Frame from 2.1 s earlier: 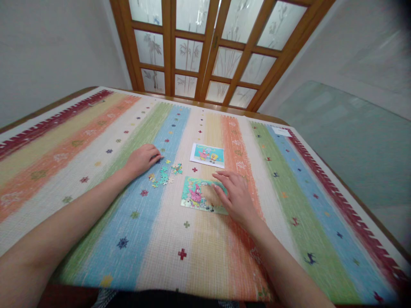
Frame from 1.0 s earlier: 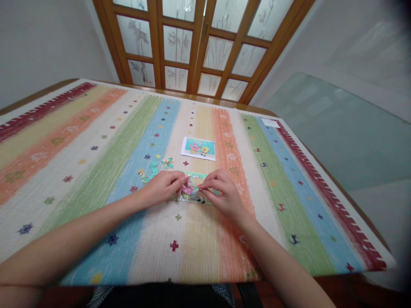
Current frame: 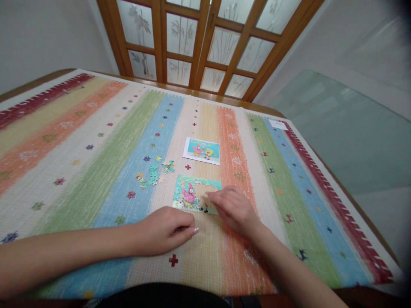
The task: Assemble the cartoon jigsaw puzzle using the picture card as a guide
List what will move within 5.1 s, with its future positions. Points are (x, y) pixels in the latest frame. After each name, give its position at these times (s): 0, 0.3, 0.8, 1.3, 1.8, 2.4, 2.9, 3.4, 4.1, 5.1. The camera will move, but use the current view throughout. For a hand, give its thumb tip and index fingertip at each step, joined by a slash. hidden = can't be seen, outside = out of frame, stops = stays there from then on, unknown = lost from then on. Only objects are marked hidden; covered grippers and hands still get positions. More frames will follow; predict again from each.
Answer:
small cartoon jigsaw piece: (207, 194) (203, 185) (201, 185) (202, 185) (202, 185) (204, 184) (203, 189) (201, 190) (206, 188) hidden
left hand: (196, 229)/(184, 239) (184, 218)/(177, 221) (186, 214)/(184, 216) (181, 202)/(186, 200) (189, 210)/(200, 194) (191, 204)/(196, 194) (205, 191)/(200, 199) (202, 186)/(193, 193) (203, 189)/(194, 187) (202, 190)/(195, 189)
right hand: (217, 203)/(206, 198) (210, 194)/(202, 191) (209, 191)/(202, 187) (206, 193)/(203, 187) (204, 190)/(203, 185) (210, 187)/(206, 186) (204, 196)/(203, 193) (206, 192)/(205, 198) (212, 191)/(211, 195) (201, 209)/(196, 208)

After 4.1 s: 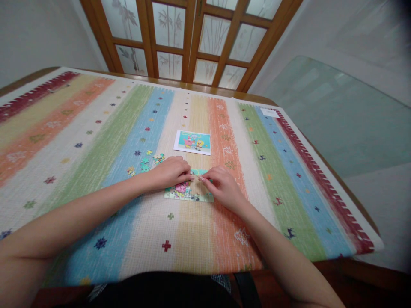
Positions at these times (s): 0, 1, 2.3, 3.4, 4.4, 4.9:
left hand: (194, 179)/(186, 178) (193, 180)/(186, 180) (128, 166)/(127, 166) (133, 173)/(133, 170) (135, 165)/(132, 169) (136, 171)/(131, 174)
right hand: (202, 179)/(201, 183) (192, 198)/(188, 197) (193, 186)/(189, 186) (202, 181)/(197, 180) stops

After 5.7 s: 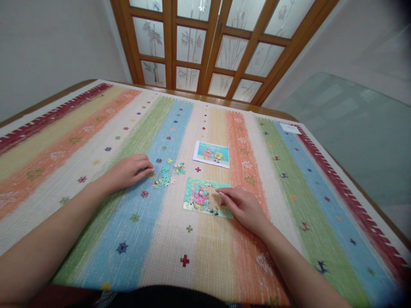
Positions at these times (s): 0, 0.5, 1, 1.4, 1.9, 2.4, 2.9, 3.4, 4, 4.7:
turquoise patterned jigsaw piece: hidden hidden hidden hidden (179, 171) (212, 194) (214, 200) (215, 200) (218, 197) (211, 199)
left hand: (152, 171)/(151, 174) (164, 179)/(173, 166) (173, 179)/(174, 175) (182, 174)/(176, 170) (180, 172)/(175, 171) (209, 203)/(213, 202) (212, 203)/(210, 194) (211, 199)/(208, 193) (198, 207)/(209, 200) (199, 208)/(208, 199)
right hand: (222, 195)/(216, 193) (222, 195)/(216, 193) (222, 196)/(216, 193) (223, 197)/(216, 195) (223, 198)/(215, 197) (219, 195)/(212, 192) (216, 199)/(213, 204) (217, 199)/(219, 203) (219, 193)/(222, 198) (213, 197)/(217, 203)

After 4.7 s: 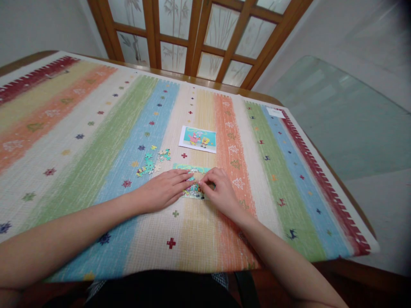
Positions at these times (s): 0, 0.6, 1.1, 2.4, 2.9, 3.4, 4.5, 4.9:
left hand: (185, 193)/(195, 184) (182, 195)/(197, 191) (182, 195)/(196, 191) (160, 153)/(162, 149) (163, 153)/(164, 151) (156, 147)/(154, 144) (170, 164)/(166, 157) (170, 159)/(166, 157)
right hand: (200, 182)/(203, 187) (200, 184)/(203, 188) (200, 185)/(200, 186) (204, 184)/(199, 186) (203, 185)/(199, 186) (203, 185)/(200, 186) (208, 180)/(201, 180) (218, 172)/(210, 167)

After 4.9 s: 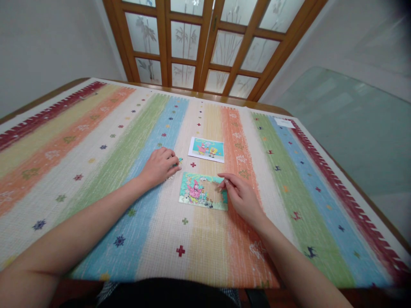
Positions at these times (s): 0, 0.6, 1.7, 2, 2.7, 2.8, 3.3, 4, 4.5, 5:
turquoise patterned jigsaw piece: hidden hidden hidden hidden (171, 163) (171, 163) (173, 160) (200, 193) (208, 186) (203, 184)
left hand: (180, 168)/(176, 166) (170, 162)/(172, 160) (171, 168)/(166, 165) (170, 167)/(166, 170) (172, 167)/(167, 162) (173, 167)/(167, 162) (173, 160)/(171, 165) (198, 194)/(198, 190) (192, 188)/(198, 183) (193, 192)/(197, 186)
right hand: (226, 182)/(218, 177) (230, 180)/(221, 176) (228, 181)/(220, 178) (227, 182)/(220, 178) (226, 183)/(218, 180) (226, 183)/(218, 179) (226, 183)/(218, 179) (205, 196)/(202, 198) (211, 186)/(210, 191) (206, 182)/(207, 189)

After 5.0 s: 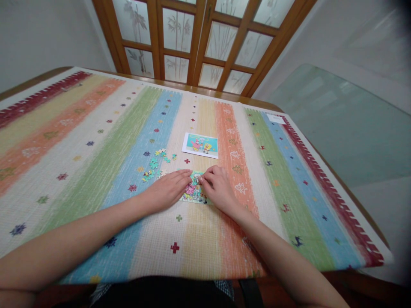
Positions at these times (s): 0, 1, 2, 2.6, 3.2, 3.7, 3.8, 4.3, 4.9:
left hand: (187, 188)/(192, 183) (185, 190)/(194, 182) (187, 189)/(194, 182) (172, 175)/(181, 178) (151, 160)/(153, 159) (156, 168)/(157, 163) (156, 168)/(157, 163) (160, 174)/(160, 168) (164, 178)/(161, 176)
right hand: (200, 178)/(201, 185) (204, 188)/(199, 184) (203, 187)/(200, 185) (205, 186)/(199, 182) (211, 186)/(202, 183) (210, 187)/(202, 182) (210, 186)/(202, 183) (210, 187)/(202, 183) (212, 183)/(205, 178)

